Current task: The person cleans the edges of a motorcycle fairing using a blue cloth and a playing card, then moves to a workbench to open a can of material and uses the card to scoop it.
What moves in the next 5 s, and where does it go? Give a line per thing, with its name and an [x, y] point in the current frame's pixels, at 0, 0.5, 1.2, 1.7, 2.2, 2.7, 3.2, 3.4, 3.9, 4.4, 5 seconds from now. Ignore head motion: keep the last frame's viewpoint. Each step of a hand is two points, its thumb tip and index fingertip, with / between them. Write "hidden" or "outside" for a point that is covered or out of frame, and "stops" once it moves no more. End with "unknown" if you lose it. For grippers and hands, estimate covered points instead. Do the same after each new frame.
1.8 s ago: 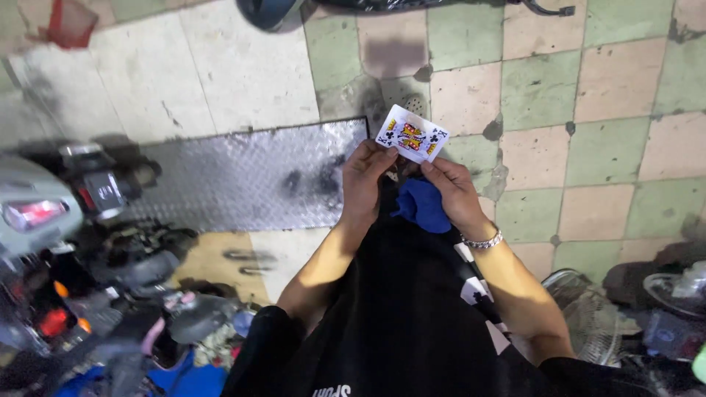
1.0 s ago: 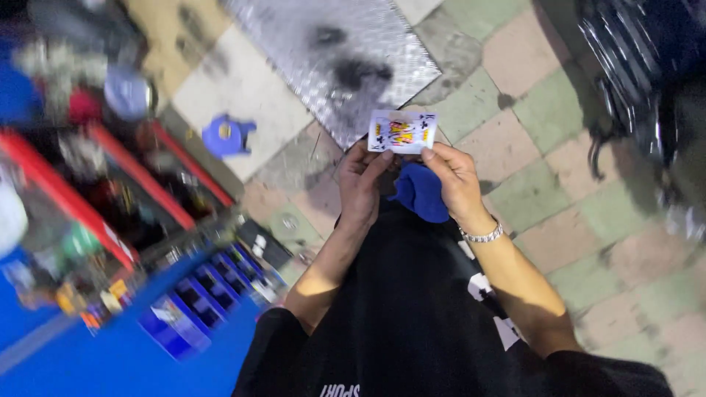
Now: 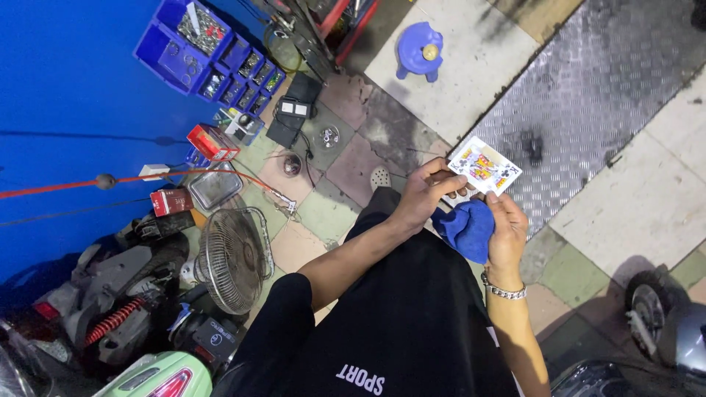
king of clubs playing card: [483, 168] [407, 66] [308, 17] [270, 17] [231, 26] [227, 36] [213, 26] [195, 7] outside outside outside
blue cloth: [466, 228] [392, 82] outside outside outside stops
left hand: [467, 177]/[463, 173] [397, 86]/[392, 86] [300, 25]/[300, 27] [259, 24]/[262, 28] [220, 33]/[222, 35] [215, 43]/[219, 45] [202, 35]/[207, 41] [181, 12]/[183, 18] outside outside outside
right hand: [494, 191]/[484, 195] [418, 77]/[411, 82] outside outside [233, 4]/outside [239, 2]/outside [223, 3]/outside outside outside outside outside

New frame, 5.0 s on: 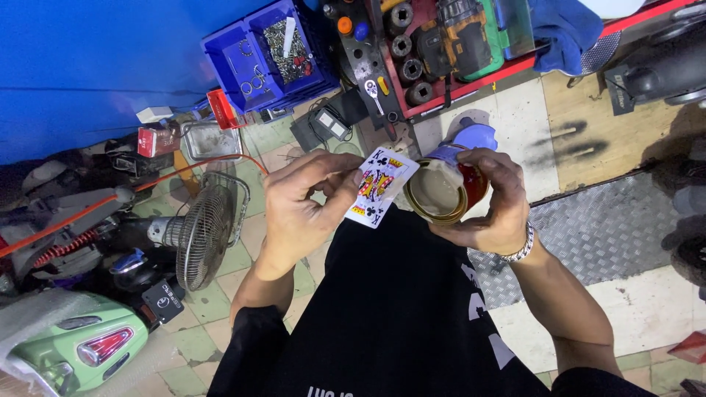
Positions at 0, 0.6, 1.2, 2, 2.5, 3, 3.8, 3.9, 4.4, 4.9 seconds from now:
king of clubs playing card: [378, 187] [389, 184] [409, 200] [427, 207] [402, 187] [420, 179] [413, 177] [413, 177] [421, 181] [426, 185]
red can of paste: [446, 185] [449, 184] [459, 188] [468, 168] [469, 178] [463, 183] [459, 176] [459, 176] [464, 181] [460, 189]
left hand: [361, 172]/[360, 164] [371, 164]/[370, 156] [397, 176]/[401, 163] [417, 254]/[437, 236] [379, 184]/[387, 175] [399, 188]/[407, 187] [391, 171]/[401, 173] [394, 171]/[401, 175] [397, 177]/[406, 182] [407, 178]/[414, 181]
right hand: [424, 222]/[485, 164] [424, 211]/[472, 160] [450, 219]/[468, 147] [459, 217]/[502, 114] [455, 221]/[516, 131] [447, 225]/[510, 145] [435, 221]/[495, 152] [440, 222]/[496, 152] [453, 213]/[497, 147] [455, 225]/[477, 134]

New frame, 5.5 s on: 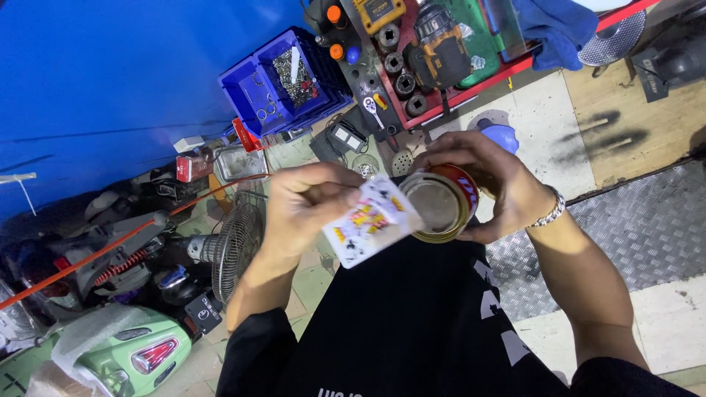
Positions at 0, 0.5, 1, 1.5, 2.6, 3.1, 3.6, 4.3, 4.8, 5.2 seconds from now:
king of clubs playing card: [371, 221] [371, 199] [378, 199] [382, 199] [398, 200] [417, 187] [413, 186] [399, 213] [383, 233] [365, 197]
red can of paste: [439, 203] [441, 188] [438, 192] [438, 196] [440, 184] [443, 176] [440, 171] [437, 178] [438, 183] [451, 180]
left hand: [356, 198]/[360, 186] [352, 192]/[350, 189] [355, 189]/[360, 182] [363, 187]/[362, 184] [377, 200]/[383, 197] [396, 212]/[398, 203] [396, 211]/[401, 200] [388, 230]/[398, 232] [373, 245]/[373, 252] [337, 203]/[341, 196]
right hand: [454, 241]/[442, 137] [447, 226]/[459, 137] [442, 231]/[454, 151] [444, 237]/[453, 147] [455, 226]/[446, 134] [451, 219]/[464, 131] [437, 212]/[467, 129] [450, 219]/[462, 139] [451, 223]/[458, 144] [478, 220]/[468, 136]

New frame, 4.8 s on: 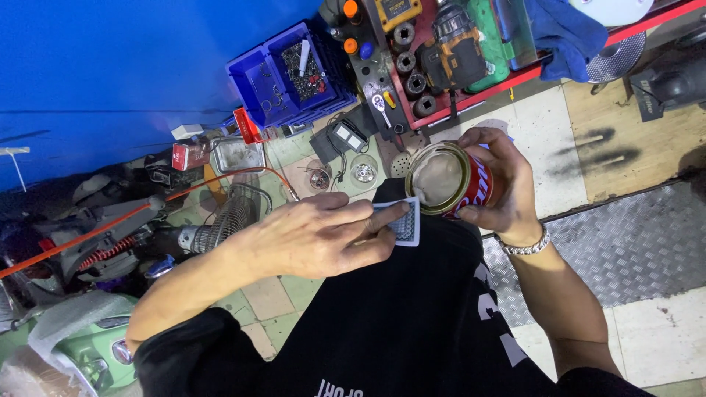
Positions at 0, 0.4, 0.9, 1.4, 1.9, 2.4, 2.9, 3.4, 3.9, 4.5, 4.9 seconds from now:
king of clubs playing card: [394, 223] [375, 188] [368, 173] [382, 190] [407, 183] [430, 173] [406, 194] [398, 188] [416, 160] [408, 179] [413, 180]
red can of paste: [448, 179] [461, 177] [469, 185] [476, 181] [469, 176] [466, 173] [468, 172] [465, 168] [458, 164] [463, 165] [468, 162]
left hand: [383, 234]/[383, 242] [346, 192]/[351, 185] [361, 193]/[346, 164] [368, 183]/[368, 168] [391, 188]/[400, 175] [404, 184]/[419, 176] [392, 184]/[412, 174] [389, 174]/[400, 163] [391, 160]/[415, 151] [405, 163]/[415, 152] [403, 170]/[405, 153]
right hand: [459, 218]/[469, 141] [487, 217]/[479, 135] [498, 225]/[478, 142] [524, 180]/[473, 116] [513, 167]/[474, 125] [513, 165]/[476, 125] [512, 164]/[478, 126] [511, 157]/[476, 126] [499, 144]/[463, 122] [500, 150]/[468, 121] [509, 161]/[484, 122]

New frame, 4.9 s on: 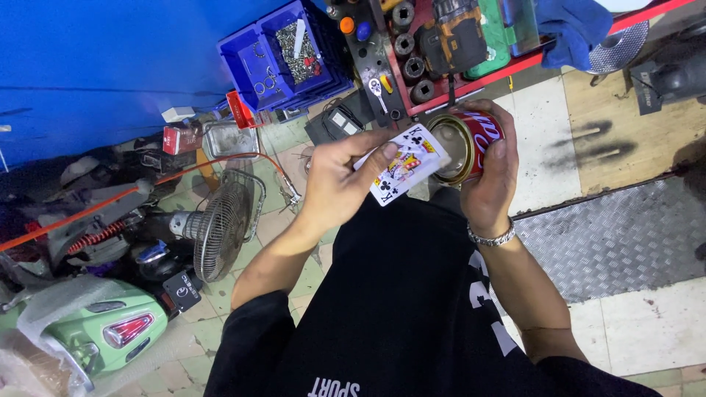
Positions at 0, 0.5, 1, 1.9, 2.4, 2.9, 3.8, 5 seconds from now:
king of clubs playing card: [405, 163] [422, 183] [388, 166] [380, 156] [402, 148] [409, 149] [409, 148] [365, 109]
red can of paste: [462, 147] [475, 143] [473, 147] [472, 150] [468, 148] [462, 145] [462, 136] [501, 158]
left hand: [395, 153]/[397, 135] [420, 177]/[428, 163] [376, 158]/[380, 149] [362, 147]/[361, 132] [386, 146]/[378, 137] [391, 146]/[385, 141] [391, 153]/[384, 147] [355, 119]/[359, 112]
right hand: [504, 145]/[480, 104] [473, 152]/[505, 109] [518, 148]/[498, 109] [504, 132]/[442, 126] [486, 126]/[445, 127] [469, 122]/[433, 125] [506, 124]/[452, 110] [542, 155]/[506, 133]

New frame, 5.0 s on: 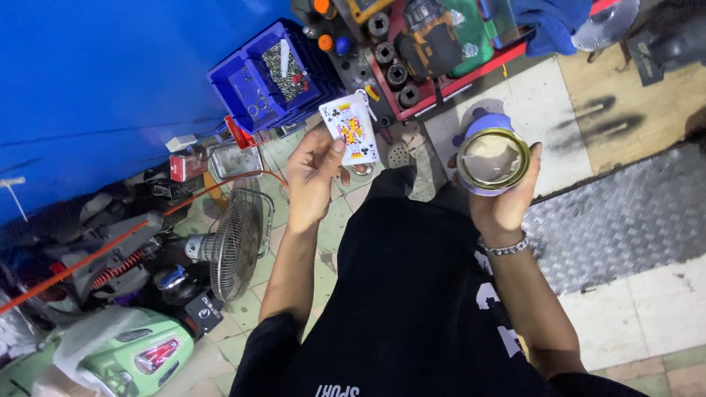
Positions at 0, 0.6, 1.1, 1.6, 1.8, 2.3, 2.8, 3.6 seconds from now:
king of clubs playing card: [351, 130] [440, 177] [455, 160] [451, 159] [449, 168] [439, 184] [347, 287] outside
red can of paste: [492, 160] [602, 231] [627, 211] [580, 204] [596, 194] [541, 204] [399, 283] outside
left hand: [341, 141]/[345, 133] [430, 177]/[428, 172] [448, 164]/[449, 163] [449, 164]/[445, 162] [446, 174]/[443, 170] [433, 194]/[431, 190] [351, 298]/[354, 298] outside
right hand: [533, 154]/[495, 135] [635, 241]/[604, 206] [658, 206]/[626, 186] [604, 198]/[579, 185] [618, 187]/[590, 171] [567, 197]/[530, 176] [396, 269]/[379, 275] outside

